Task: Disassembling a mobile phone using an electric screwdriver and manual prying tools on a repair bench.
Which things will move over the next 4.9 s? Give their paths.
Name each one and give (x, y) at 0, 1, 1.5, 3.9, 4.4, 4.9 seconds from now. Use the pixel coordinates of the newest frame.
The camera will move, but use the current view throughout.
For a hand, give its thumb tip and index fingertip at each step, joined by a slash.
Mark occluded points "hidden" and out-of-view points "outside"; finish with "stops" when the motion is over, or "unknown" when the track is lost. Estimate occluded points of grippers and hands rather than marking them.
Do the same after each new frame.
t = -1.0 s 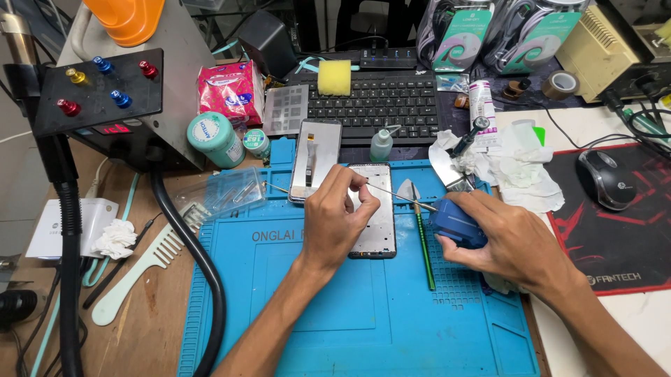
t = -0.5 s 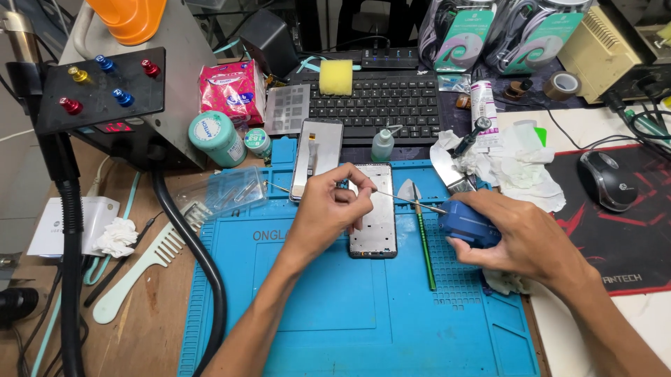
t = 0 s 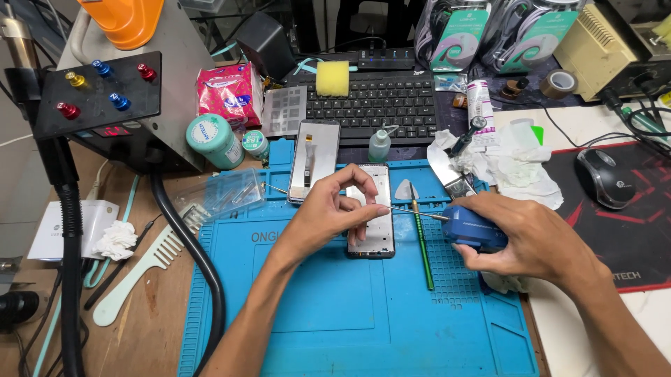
blue electric screwdriver: (475, 229) (534, 192) (549, 173) (571, 237) stops
left hand: (387, 208)/(372, 199) (333, 180)/(327, 183) (333, 178)/(335, 172) (354, 184)/(347, 168) (338, 169)/(337, 158) (193, 149)/(224, 163)
right hand: (461, 251)/(456, 209) (513, 210)/(517, 170) (524, 183)/(543, 152) unknown

